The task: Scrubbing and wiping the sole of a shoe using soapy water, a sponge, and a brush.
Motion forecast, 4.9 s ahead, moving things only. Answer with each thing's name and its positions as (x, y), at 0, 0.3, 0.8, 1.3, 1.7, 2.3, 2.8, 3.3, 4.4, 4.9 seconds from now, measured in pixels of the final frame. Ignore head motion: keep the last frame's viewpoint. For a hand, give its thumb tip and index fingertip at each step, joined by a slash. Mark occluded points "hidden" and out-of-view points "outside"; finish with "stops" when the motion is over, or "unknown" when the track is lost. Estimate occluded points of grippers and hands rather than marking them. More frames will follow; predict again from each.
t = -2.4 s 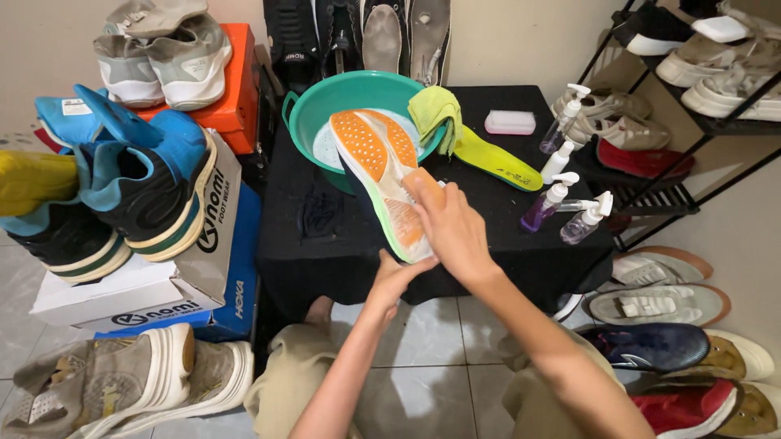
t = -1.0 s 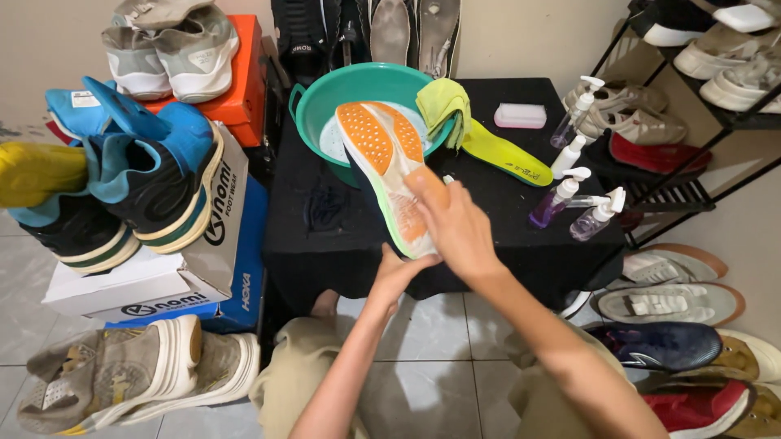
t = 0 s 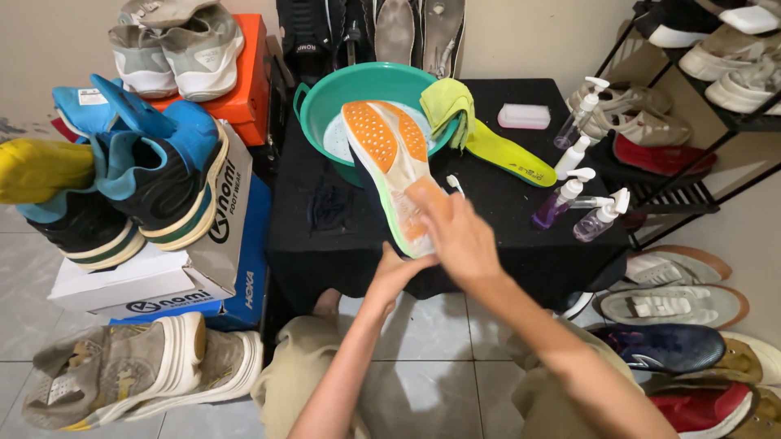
wooden scrub brush: (431, 202) (423, 216) (429, 199) (432, 224) (432, 221) (419, 200) (432, 203) (428, 225) (428, 195) (428, 222)
right hand: (421, 219)/(424, 197) (416, 232)/(414, 202) (418, 214)/(420, 186) (423, 234)/(420, 203) (423, 233)/(422, 207) (413, 215)/(412, 188) (421, 216)/(423, 191) (419, 237)/(416, 209) (417, 206)/(420, 181) (420, 236)/(415, 209)

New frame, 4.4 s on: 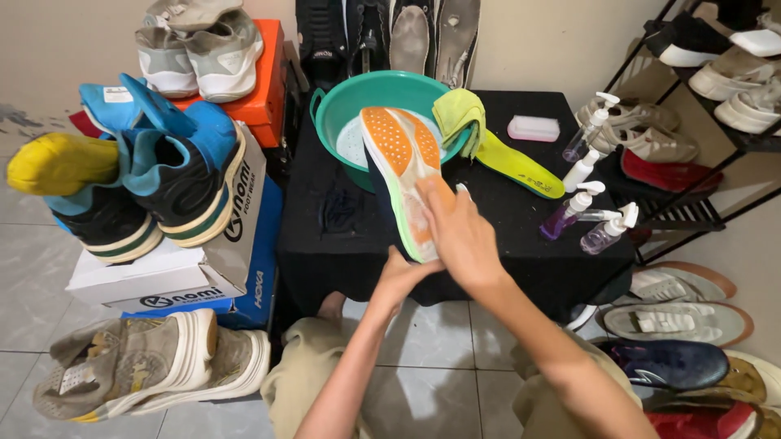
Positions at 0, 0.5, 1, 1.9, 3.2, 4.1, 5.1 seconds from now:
wooden scrub brush: (439, 200) (439, 227) (429, 226) (424, 208) (439, 205) (448, 229) (430, 220)
right hand: (428, 210)/(431, 186) (430, 241)/(426, 213) (414, 237)/(415, 212) (409, 220)/(409, 191) (428, 218)/(430, 193) (438, 237)/(436, 214) (417, 230)/(413, 204)

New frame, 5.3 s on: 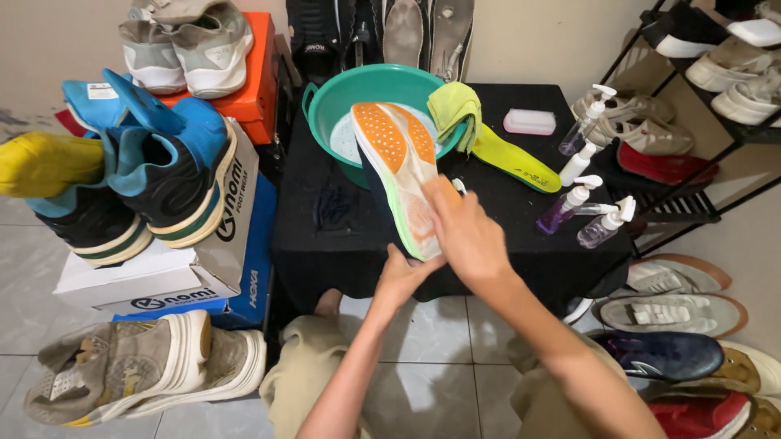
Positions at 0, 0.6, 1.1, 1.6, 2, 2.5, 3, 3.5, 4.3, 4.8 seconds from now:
wooden scrub brush: (445, 201) (433, 223) (438, 206) (442, 219) (448, 225) (435, 239) (430, 208) (443, 195) (426, 197) (435, 196)
left hand: (452, 256)/(399, 247) (442, 259)/(398, 250) (441, 255)/(401, 249) (438, 259)/(405, 253) (439, 261)/(404, 254) (437, 259)/(405, 256) (440, 259)/(397, 249) (440, 257)/(403, 251) (435, 257)/(402, 250) (444, 258)/(397, 248)
right hand: (434, 215)/(437, 189) (421, 236)/(418, 210) (428, 221)/(431, 199) (433, 229)/(431, 203) (437, 236)/(438, 213) (420, 250)/(418, 223) (420, 223)/(424, 200) (433, 206)/(438, 185) (417, 210)/(417, 182) (422, 206)/(428, 182)

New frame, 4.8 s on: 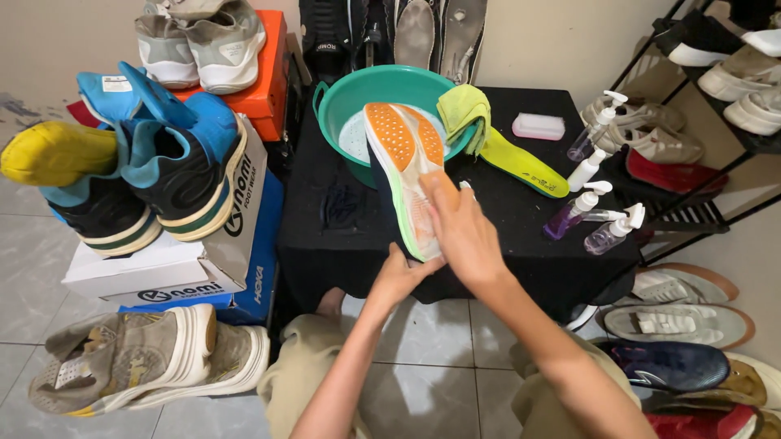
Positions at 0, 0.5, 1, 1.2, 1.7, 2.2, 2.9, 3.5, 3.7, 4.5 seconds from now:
wooden scrub brush: (443, 198) (447, 225) (442, 240) (448, 205) (457, 210) (444, 229) (449, 196) (443, 226) (450, 196) (478, 188)
right hand: (429, 207)/(436, 183) (437, 237)/(431, 209) (429, 254)/(424, 226) (437, 218)/(439, 200) (447, 225)/(449, 203) (434, 244)/(430, 216) (431, 206)/(439, 193) (432, 241)/(428, 214) (436, 207)/(440, 194) (474, 197)/(483, 170)

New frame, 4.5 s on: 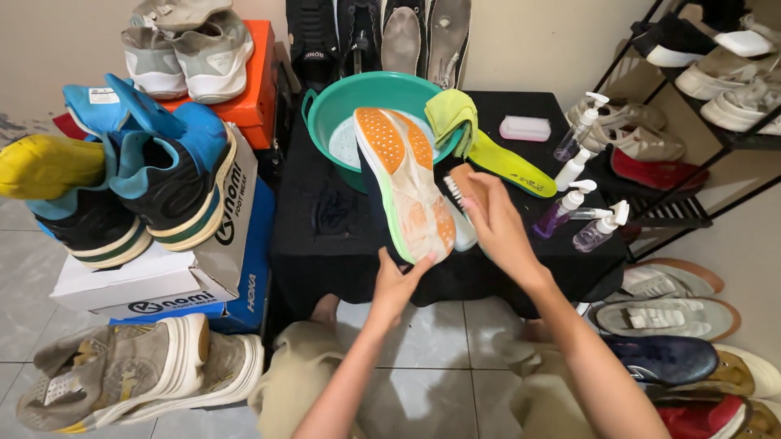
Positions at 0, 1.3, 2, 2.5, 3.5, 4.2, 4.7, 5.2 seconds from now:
running shoe with orange and white sole: (404, 184) (383, 190) stops
wooden scrub brush: (467, 193) (408, 241) (411, 248) (416, 218) (410, 225) (410, 239) (429, 223) (413, 252)
left hand: (436, 253)/(399, 246) (372, 235)/(346, 236) (372, 234)/(348, 236) stops
right hand: (464, 202)/(472, 175) (404, 264)/(412, 246) (403, 272)/(411, 242) (408, 232)/(419, 216) (411, 244)/(420, 232) (409, 256)/(414, 235) (423, 250)/(433, 233) (405, 275)/(410, 247)

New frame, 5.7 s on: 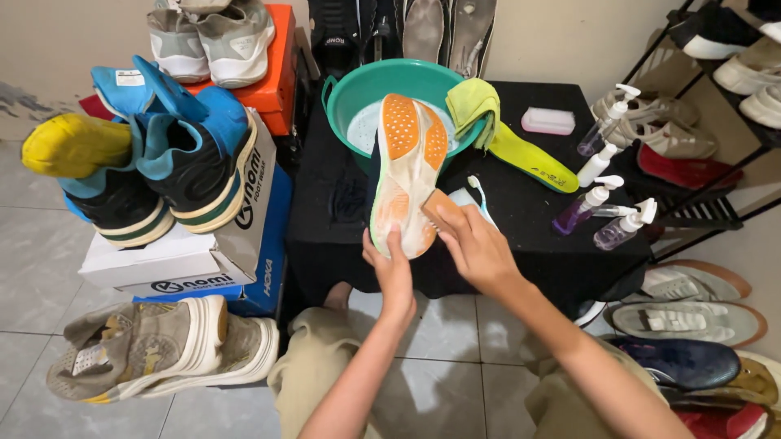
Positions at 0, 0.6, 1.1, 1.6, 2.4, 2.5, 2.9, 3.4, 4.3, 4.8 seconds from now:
wooden scrub brush: (447, 216) (436, 242) (441, 209) (428, 235) (433, 210) (438, 193) (437, 207) (429, 233) (430, 209) (418, 246)
left hand: (397, 228)/(371, 227) (390, 227)/(368, 226) (390, 226)/(367, 226) (390, 226)/(368, 225) (400, 229)/(372, 227) (401, 229)/(372, 228) (402, 229)/(373, 228) (398, 226)/(372, 228) (371, 216)/(378, 227) (378, 221)/(386, 226)
right hand: (439, 235)/(443, 213) (427, 259)/(429, 231) (430, 229)/(442, 213) (422, 257)/(426, 242) (431, 230)/(428, 223) (427, 215)/(433, 206) (433, 232)/(437, 219) (431, 256)/(430, 241) (421, 230)/(433, 216) (409, 268)/(418, 248)

